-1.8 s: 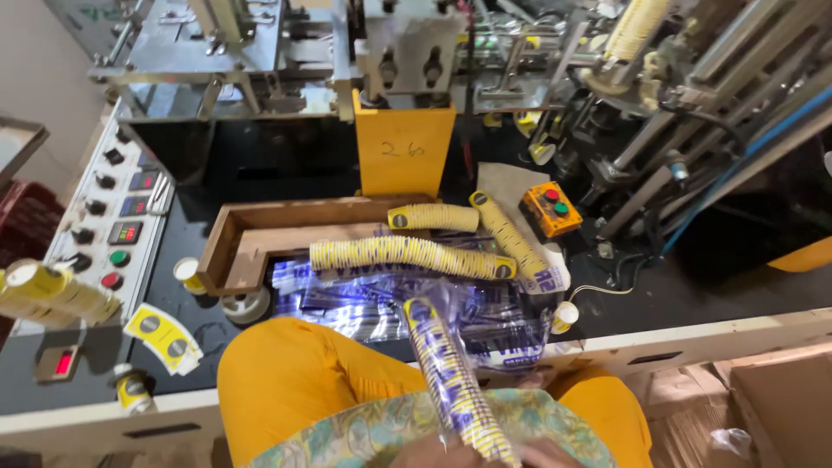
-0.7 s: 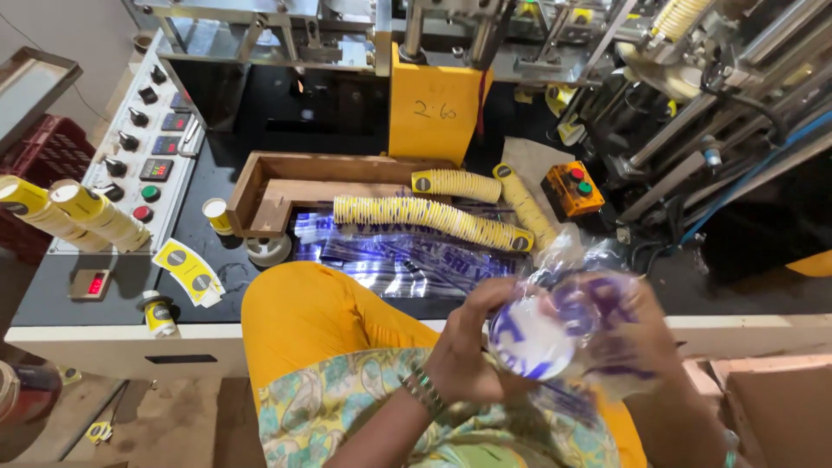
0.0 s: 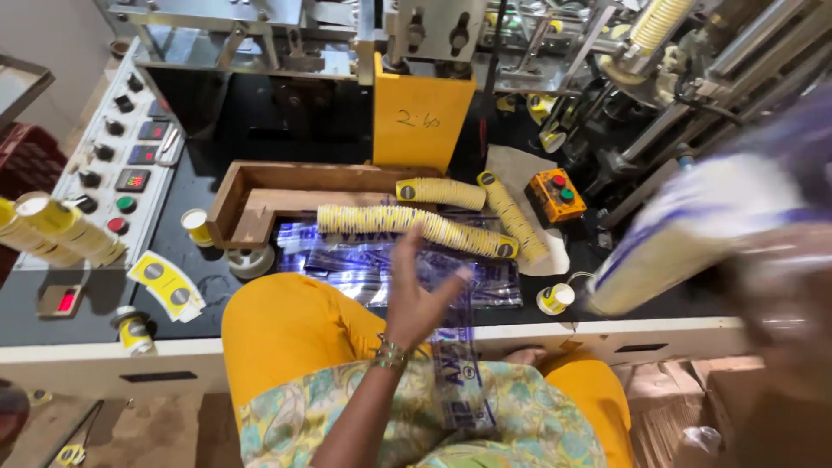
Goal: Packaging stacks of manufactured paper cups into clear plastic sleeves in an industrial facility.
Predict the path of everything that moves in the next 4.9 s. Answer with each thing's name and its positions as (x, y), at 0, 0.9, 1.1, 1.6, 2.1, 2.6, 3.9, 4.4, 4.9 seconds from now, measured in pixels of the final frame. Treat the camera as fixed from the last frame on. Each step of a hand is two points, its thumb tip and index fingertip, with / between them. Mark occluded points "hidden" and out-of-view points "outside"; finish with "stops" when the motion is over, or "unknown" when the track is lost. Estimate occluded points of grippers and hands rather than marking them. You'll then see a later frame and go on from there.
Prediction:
yellow cup stack in printed plastic sleeve: (689, 234) (585, 377) (610, 391) (554, 343) (582, 396) (577, 401) (534, 402) (479, 412) (464, 341)
left hand: (467, 280)/(421, 223) (577, 337)/(575, 308) (532, 303)/(546, 302) (569, 321)/(560, 310) (572, 367)/(565, 344) (550, 328)/(544, 299) (553, 361)/(555, 346) (546, 393)/(550, 390) (471, 379)/(444, 334)
right hand: (685, 272)/(676, 273) (654, 328)/(647, 316) (573, 289)/(561, 283) (588, 324)/(584, 326) (610, 357)/(603, 342) (592, 345)/(584, 317) (583, 360)/(568, 327) (510, 306)/(506, 296) (506, 295)/(499, 289)

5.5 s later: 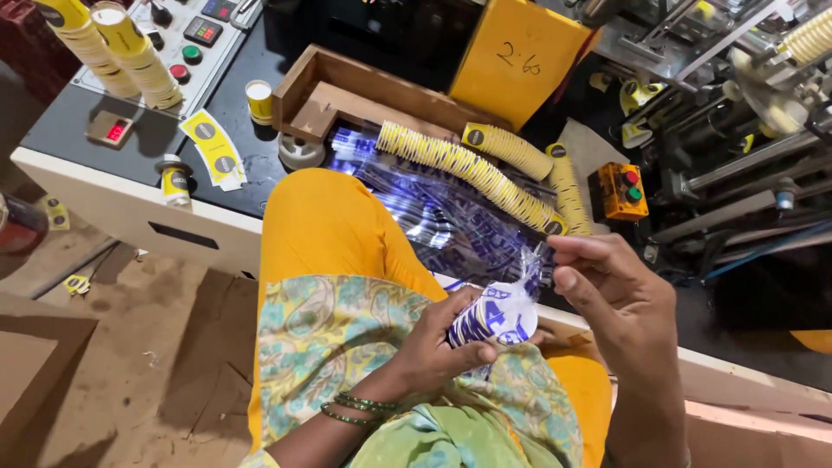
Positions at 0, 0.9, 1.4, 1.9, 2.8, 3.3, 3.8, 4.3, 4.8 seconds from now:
yellow cup stack in printed plastic sleeve: (487, 322) (442, 261) outside hidden hidden hidden hidden hidden hidden
short yellow paper cup stack: (508, 148) (508, 148) (508, 148) (508, 148) (463, 122) (379, 74) (371, 73) (366, 72) (375, 65)
medium yellow paper cup stack: (568, 195) (568, 195) (568, 195) (568, 195) (568, 195) (584, 181) (539, 153) (457, 96) (470, 102)
left hand: (497, 355)/(501, 311) (440, 331)/(404, 256) outside (106, 204)/(87, 200) (436, 88)/(408, 71) (427, 84)/(402, 73) (403, 72)/(394, 68) (420, 77)/(422, 65) (468, 95)/(471, 86)

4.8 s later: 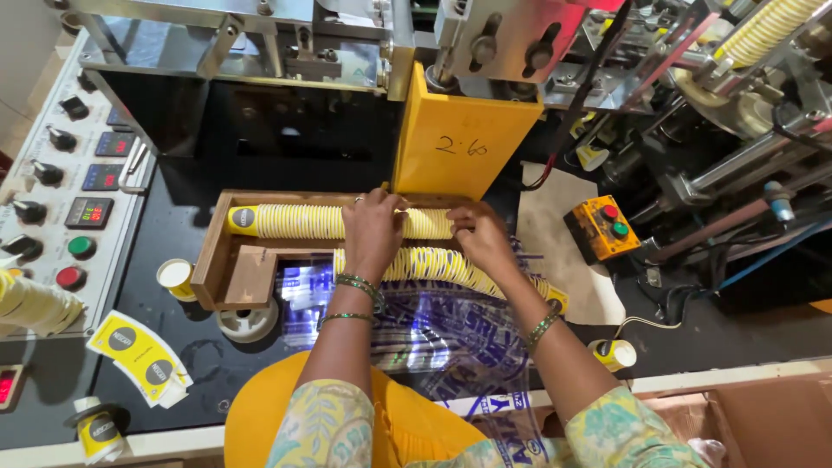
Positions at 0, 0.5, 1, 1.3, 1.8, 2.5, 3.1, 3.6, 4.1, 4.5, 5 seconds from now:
medium yellow paper cup stack: (406, 224) (393, 220) (383, 220) (386, 227) (400, 233) stops
clear plastic sleeve with blue print: (504, 419) (504, 419) (504, 419) (488, 406) (506, 300) (503, 317) (650, 273) (532, 301) (505, 331) (489, 327) (508, 349)
left hand: (401, 215)/(402, 205) (420, 223)/(401, 206) (421, 223)/(399, 205) (431, 227)/(418, 212) (481, 303)/(479, 297) (500, 305)/(486, 310) (508, 321)/(508, 311) (435, 261)/(427, 268) (475, 295)/(463, 306) (486, 283)/(463, 296) (486, 285)/(455, 292)
right hand: (460, 227)/(452, 215) (425, 233)/(439, 212) (470, 247)/(486, 223) (463, 357)/(466, 326) (569, 297)/(564, 283) (542, 312)/(549, 270) outside (670, 318)/(676, 301) (490, 274)/(480, 276) (503, 265)/(510, 263) (509, 278)/(517, 281)

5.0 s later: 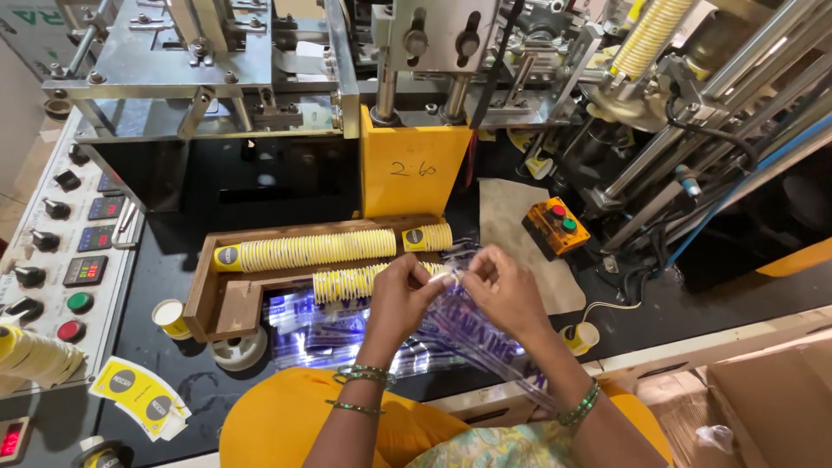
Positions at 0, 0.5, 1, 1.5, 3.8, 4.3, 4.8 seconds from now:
medium yellow paper cup stack: (365, 244) (365, 244) (360, 246) (380, 282) (584, 440) (584, 461) outside
clear plastic sleeve with blue print: (484, 341) (442, 312) (352, 346) (349, 344) (573, 441) (601, 449) outside
left hand: (448, 280)/(422, 291) (427, 260)/(425, 261) (242, 261)/(241, 265) (261, 270)/(258, 265) (527, 441)/(526, 420) (576, 447)/(572, 412) outside/(586, 442)
right hand: (469, 272)/(477, 274) (440, 304)/(450, 313) (405, 240)/(407, 240) (407, 277)/(414, 261) unknown

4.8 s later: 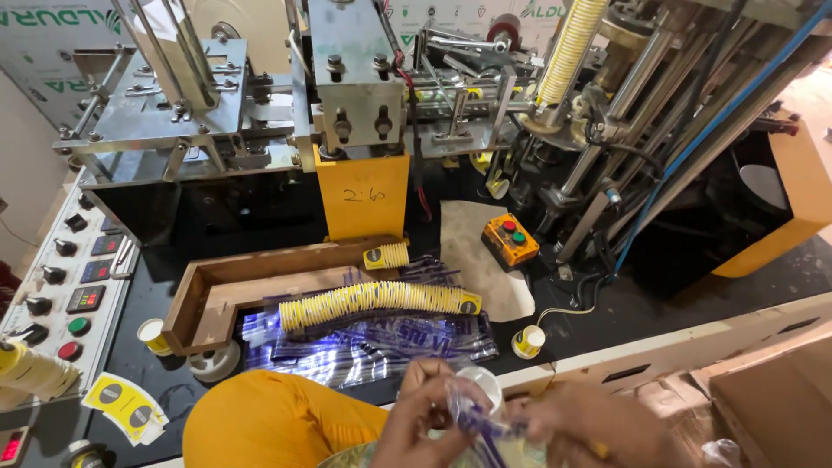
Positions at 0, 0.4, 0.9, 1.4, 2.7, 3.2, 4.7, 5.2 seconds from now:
short yellow paper cup stack: hidden (665, 319) (446, 440) (466, 457) outside hidden hidden hidden
medium yellow paper cup stack: (476, 393) (467, 309) (446, 361) (449, 378) outside hidden hidden hidden
clear plastic sleeve with blue print: (484, 426) (589, 316) (440, 394) (456, 411) outside hidden hidden hidden
left hand: (480, 425)/(481, 400) (393, 323)/(406, 317) (447, 329)/(437, 329) (439, 338)/(432, 328) outside outside (372, 287)/(370, 280) (382, 282)/(380, 263)
right hand: (549, 422)/(532, 420) (441, 336)/(437, 334) (454, 298)/(458, 303) (451, 326)/(446, 314) unknown

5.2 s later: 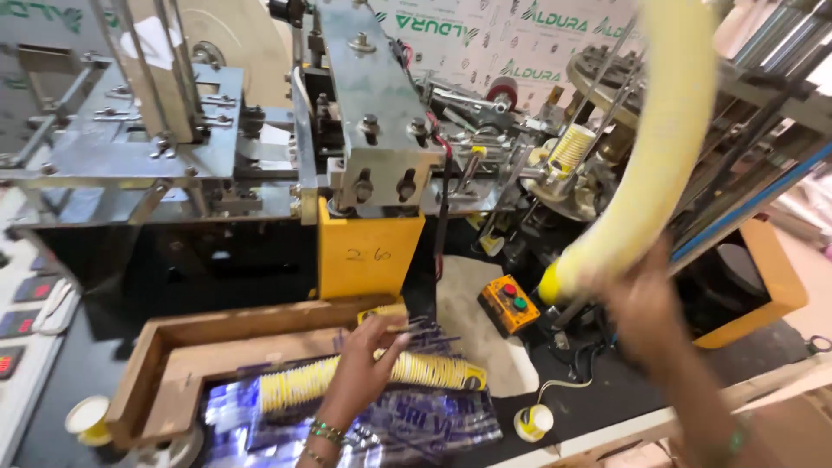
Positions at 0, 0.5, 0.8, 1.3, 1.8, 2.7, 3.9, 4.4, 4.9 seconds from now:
very short yellow paper cup stack: (382, 316) (382, 316) (382, 316) (382, 316) (382, 316) (388, 337) (181, 369) stops
long yellow paper cup stack: (657, 156) outside outside (512, 434) outside (573, 358) (327, 354) (302, 351) (305, 344)
left hand: (404, 342)/(401, 320) (399, 311)/(394, 264) outside/(536, 406) outside outside (454, 342)/(451, 310) (269, 340)/(267, 334) (283, 341)/(286, 323) (346, 339)/(328, 326)

